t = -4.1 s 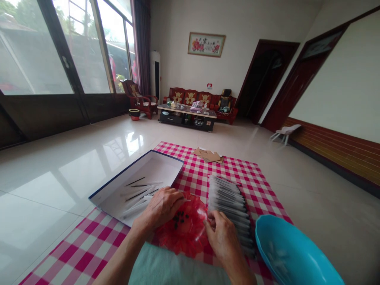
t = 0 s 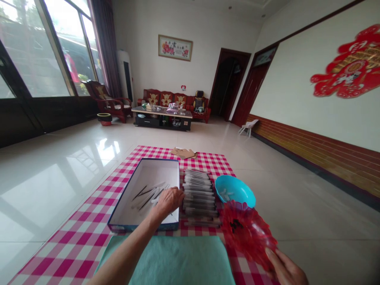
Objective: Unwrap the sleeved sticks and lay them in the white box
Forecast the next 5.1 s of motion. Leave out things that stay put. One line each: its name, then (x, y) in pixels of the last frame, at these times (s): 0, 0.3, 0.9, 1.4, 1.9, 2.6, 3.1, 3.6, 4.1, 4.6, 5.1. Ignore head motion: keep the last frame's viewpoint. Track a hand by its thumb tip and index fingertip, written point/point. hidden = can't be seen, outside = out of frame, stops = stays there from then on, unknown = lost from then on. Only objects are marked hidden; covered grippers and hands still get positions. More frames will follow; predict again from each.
red scalloped plastic dish: hidden (242, 222) (238, 216) (239, 217) (235, 208) stops
translucent white pen barrel: hidden hidden hidden hidden hidden (140, 194) (123, 197) (141, 198) (172, 180) (163, 174) (177, 185)
thin black pen refill: hidden hidden hidden hidden hidden (178, 186) (168, 191) (171, 186) hidden hidden hidden
left hand: (184, 193)/(180, 200) (184, 193)/(180, 200) (184, 194)/(180, 200) (184, 194)/(180, 200) (181, 192)/(179, 197) (172, 190)/(173, 192) (152, 182)/(158, 173) (168, 190)/(174, 175) (159, 175)/(158, 173) (164, 177)/(169, 174) (171, 188)/(176, 184)

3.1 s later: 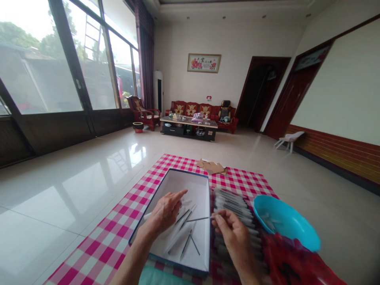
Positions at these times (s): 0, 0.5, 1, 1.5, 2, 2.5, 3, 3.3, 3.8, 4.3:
translucent white pen barrel: (148, 216) (167, 224) (204, 205) (194, 196) (211, 213) (211, 216) (212, 217) (210, 218) (214, 219) (215, 216)
left hand: (179, 202)/(187, 192) (199, 219)/(207, 199) (190, 197)/(187, 192) (196, 201)/(201, 197) (204, 217)/(208, 211) (204, 219)/(209, 218) (206, 222)/(209, 234) (206, 222)/(210, 220) (212, 226)/(209, 229) (212, 223)/(211, 227)
right hand: (218, 215)/(218, 215) (205, 217)/(203, 213) (222, 213)/(222, 212) (193, 223)/(193, 221) (220, 212)/(218, 211) (218, 213)/(216, 212) (218, 216)/(214, 211) (216, 213)/(215, 212) (220, 216)/(217, 210) (222, 214)/(218, 207)

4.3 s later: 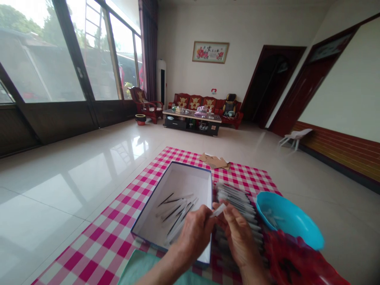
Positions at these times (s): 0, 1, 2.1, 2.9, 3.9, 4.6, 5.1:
translucent white pen barrel: (218, 211) (190, 190) (177, 181) (171, 179) (168, 177) stops
left hand: (215, 217)/(213, 221) (194, 196)/(190, 200) (179, 185)/(177, 188) (173, 183)/(171, 186) (169, 180)/(167, 184) stops
right hand: (226, 209)/(222, 201) (213, 215)/(209, 211) (185, 216)/(184, 216) (182, 207)/(176, 204) (184, 190)/(186, 185) (184, 182)/(186, 178) (183, 210)/(178, 210)

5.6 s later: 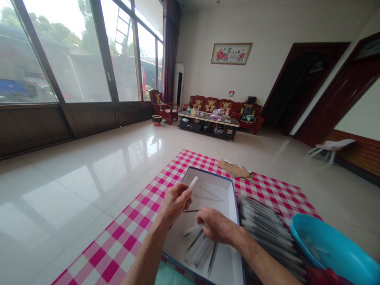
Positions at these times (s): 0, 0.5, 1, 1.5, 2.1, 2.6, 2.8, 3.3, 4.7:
right hand: (207, 225)/(199, 223) (202, 230)/(199, 229) (208, 200)/(209, 197) (208, 190)/(209, 186) (205, 191)/(205, 188) (202, 230)/(198, 230) (207, 203)/(206, 204) (210, 193)/(211, 189) (209, 201)/(210, 200)

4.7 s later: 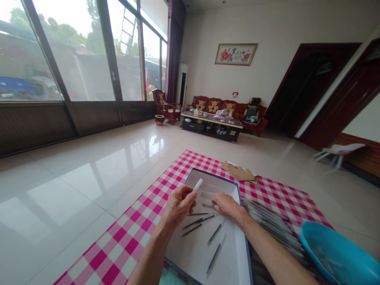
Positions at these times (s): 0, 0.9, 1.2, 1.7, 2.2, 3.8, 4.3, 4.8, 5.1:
bunch of black pen refills: (202, 227) (202, 227) (202, 227) (198, 241) (193, 235) (172, 243) stops
right hand: (213, 205)/(214, 203) (212, 197)/(213, 193) (214, 212)/(207, 202) (216, 238)/(204, 233) (208, 227)/(206, 231) (187, 234)/(176, 232) unknown

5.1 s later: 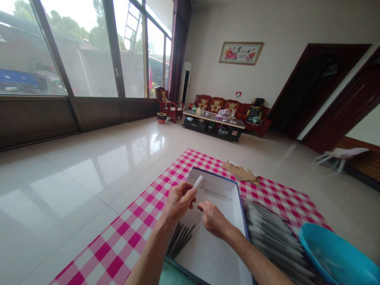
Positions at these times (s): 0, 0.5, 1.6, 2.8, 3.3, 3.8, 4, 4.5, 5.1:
translucent white pen barrel: (197, 184) (197, 184) (194, 183) (193, 181) (192, 182) (189, 181) (189, 181) (189, 181) (224, 212)
bunch of clear pen barrels: (215, 194) (215, 194) (210, 190) (200, 195) (196, 194) (191, 192) (190, 191) (191, 187) (195, 187)
left hand: (198, 188)/(196, 193) (198, 188)/(196, 193) (196, 187)/(193, 192) (194, 186)/(192, 191) (194, 186)/(191, 190) (192, 185)/(188, 189) (192, 185)/(188, 189) (191, 185)/(188, 189) (219, 211)/(217, 216)
right hand: (206, 216)/(196, 211) (204, 231)/(195, 222) (214, 198)/(210, 190) (198, 183)/(201, 181) unknown

